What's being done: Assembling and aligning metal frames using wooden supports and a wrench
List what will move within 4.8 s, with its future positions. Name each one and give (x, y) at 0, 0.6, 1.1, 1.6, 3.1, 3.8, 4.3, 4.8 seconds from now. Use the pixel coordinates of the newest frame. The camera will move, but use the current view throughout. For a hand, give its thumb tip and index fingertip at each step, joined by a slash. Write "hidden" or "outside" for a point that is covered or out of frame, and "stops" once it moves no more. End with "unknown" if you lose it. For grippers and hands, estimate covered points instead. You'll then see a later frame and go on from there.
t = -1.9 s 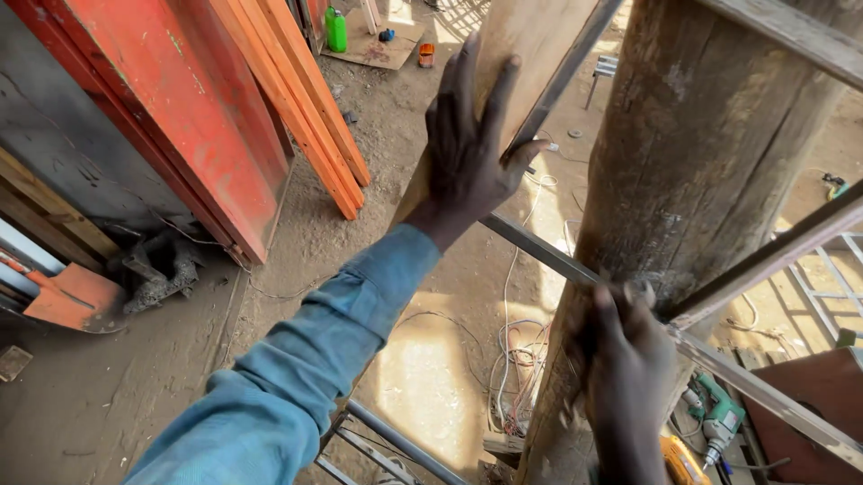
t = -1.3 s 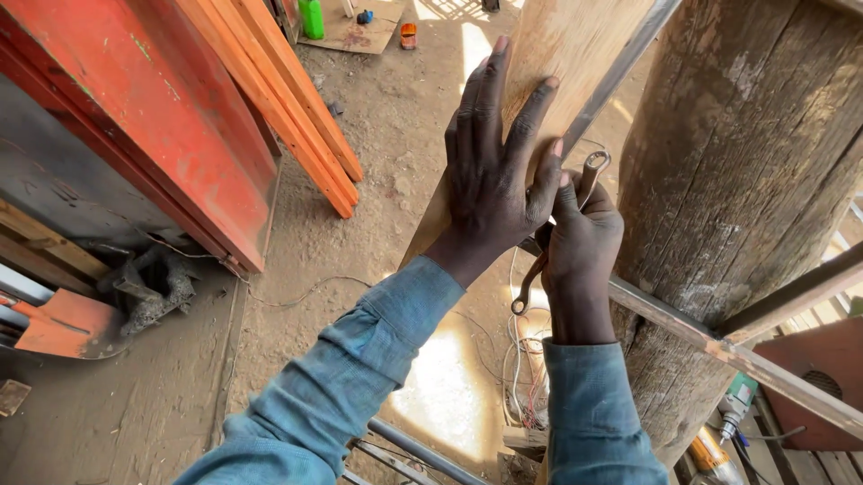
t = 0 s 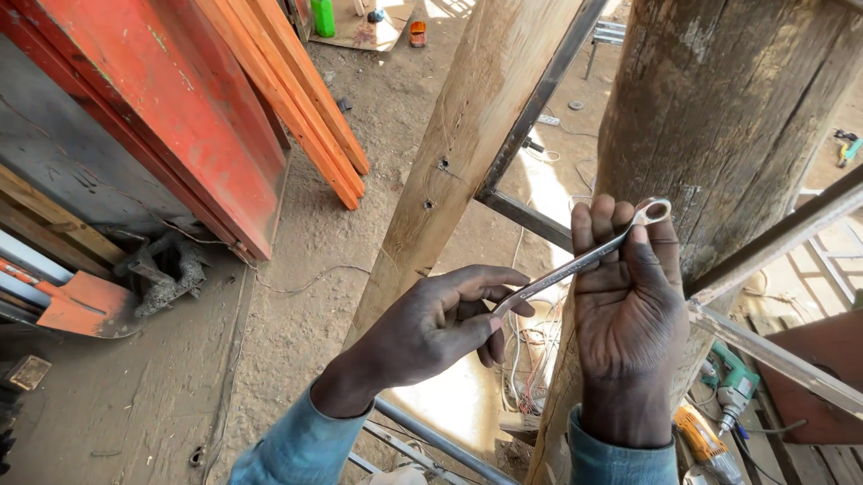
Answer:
metal ring wrench: (566, 271) (559, 286) (564, 286) (515, 228) (546, 222) (546, 192) (542, 194) (539, 208)
left hand: (506, 316)/(530, 283) (480, 324)/(500, 300) (480, 235)/(493, 210) (527, 28)/(484, 4) (523, 28)/(477, 16) (520, 24)/(478, 20) (522, 24)/(482, 23) (534, 25)/(484, 15)
right hand: (633, 233)/(646, 210) (638, 254)/(658, 223) (590, 222)/(565, 213) (549, 160)/(522, 173) (528, 146)/(502, 174) (538, 127)/(534, 138) (520, 148)/(532, 140) (528, 150)/(539, 134)

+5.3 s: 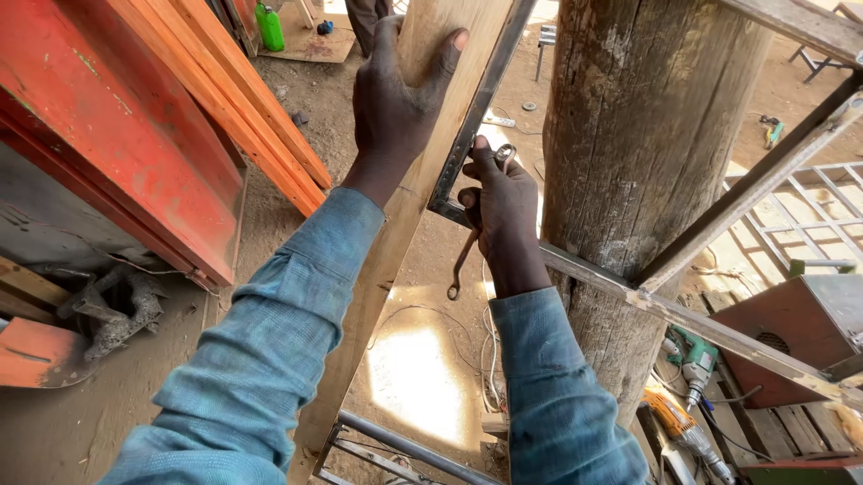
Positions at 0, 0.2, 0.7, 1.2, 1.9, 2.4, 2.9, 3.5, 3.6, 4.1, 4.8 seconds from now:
metal ring wrench: (479, 224) (484, 234) (457, 238) (459, 222) (458, 246) (461, 222) (456, 241) (466, 227) (467, 235) (470, 221) (468, 224)
right hand: (484, 138)/(481, 159) (465, 166)/(474, 156) (474, 156)/(472, 171) (493, 134)/(464, 161) (479, 154)/(471, 179) (483, 134)/(469, 165) (473, 158)/(470, 165) (477, 146)/(472, 154) (479, 158)/(477, 158) (480, 138)/(474, 149) (485, 134)/(474, 149)

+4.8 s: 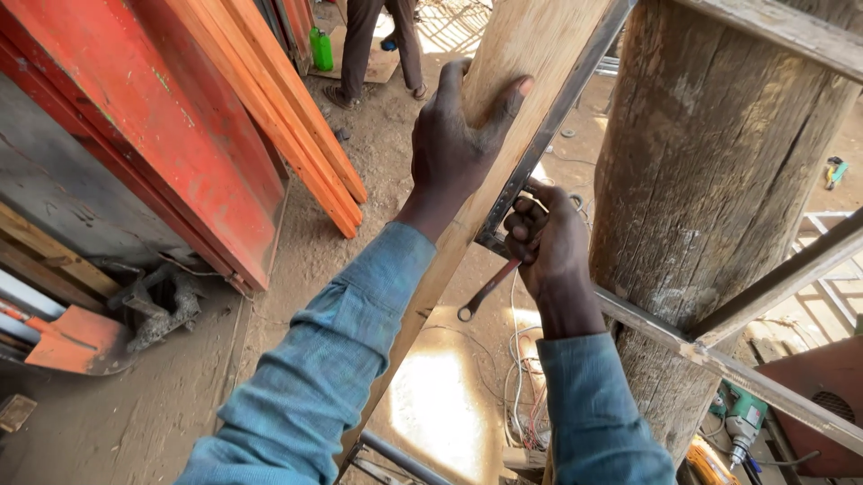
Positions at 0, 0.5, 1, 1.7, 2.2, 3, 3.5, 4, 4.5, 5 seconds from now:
metal ring wrench: (519, 259) (520, 256) (521, 252) (518, 252) (513, 253) (549, 263) (602, 218) outside outside outside
right hand: (545, 171)/(531, 184) (534, 187)/(533, 186) (540, 181)/(534, 182) (549, 177)/(532, 179) (544, 186)/(535, 173) (538, 186)/(529, 188) (636, 135)/(624, 121) outside outside outside

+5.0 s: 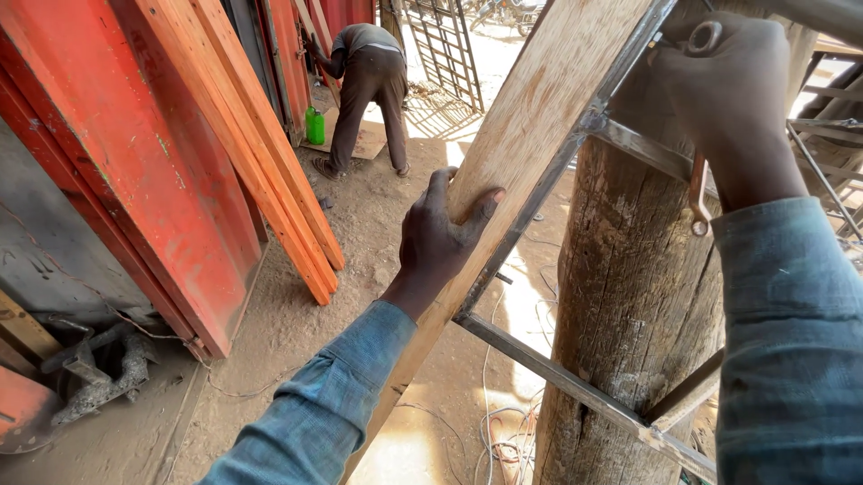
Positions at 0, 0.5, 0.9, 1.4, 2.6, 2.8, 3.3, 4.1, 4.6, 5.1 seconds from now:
metal ring wrench: (701, 135) (704, 136) (705, 138) (708, 145) (708, 147) (707, 146) (698, 148) (703, 149) (703, 152) (694, 154)
left hand: (500, 196)/(462, 182) (504, 196)/(462, 162) (580, 171)/(529, 63) (577, 175)/(531, 69) (581, 165)/(533, 76) stops
right hand: (666, 60)/(660, 49) (654, 40)/(659, 37) (653, 44)/(669, 40) (672, 39)/(671, 42) (681, 63)/(686, 48) (669, 42)/(663, 56) (670, 32)/(668, 46) (692, 53)/(675, 49) (669, 30)/(690, 65) (672, 34)/(670, 33)

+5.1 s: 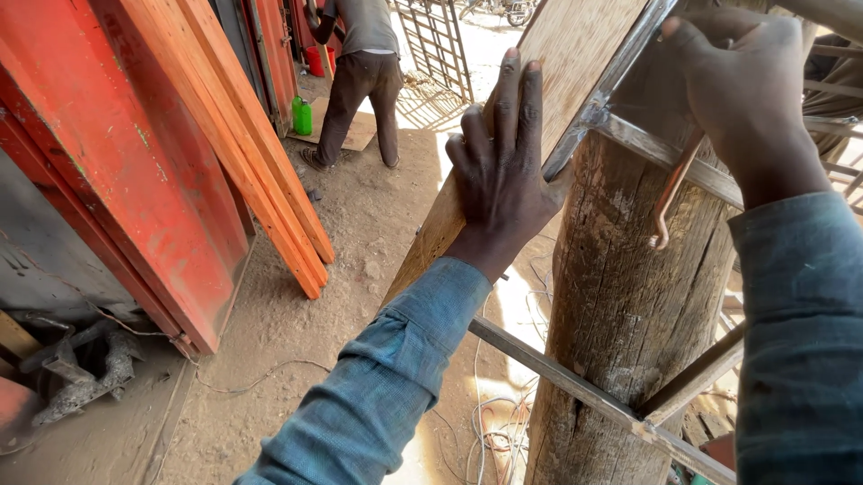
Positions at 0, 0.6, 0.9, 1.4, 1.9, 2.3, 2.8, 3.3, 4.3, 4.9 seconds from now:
right hand: (674, 20)/(671, 19) outside/(685, 26) (680, 9)/(686, 36) (673, 12)/(694, 13) (705, 20)/outside (676, 13)/(667, 33) (681, 21)/(679, 21) (690, 10)/(673, 22) (691, 8)/(671, 43) (689, 8)/(680, 46)

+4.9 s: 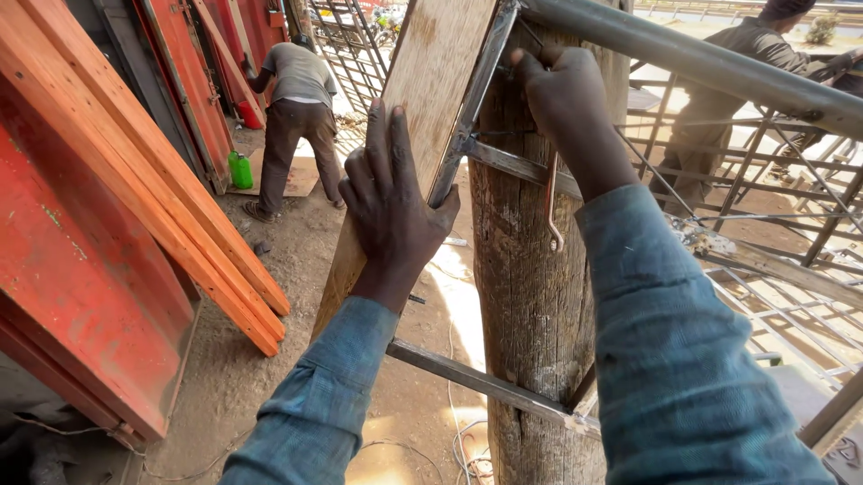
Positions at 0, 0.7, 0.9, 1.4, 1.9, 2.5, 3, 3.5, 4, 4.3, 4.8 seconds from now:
metal ring wrench: (553, 156) (588, 150) (584, 155) (578, 163) (579, 169) (576, 173) stops
right hand: (515, 54)/(516, 84) (514, 82)/(510, 82) (513, 77)/(511, 81) (500, 90)/(506, 70) (507, 84)/(510, 69) (505, 84)/(506, 67) (506, 86)/(509, 70) (509, 88)/(511, 70) (507, 87)/(512, 70) (508, 86)/(510, 71) (499, 89)/(509, 71)

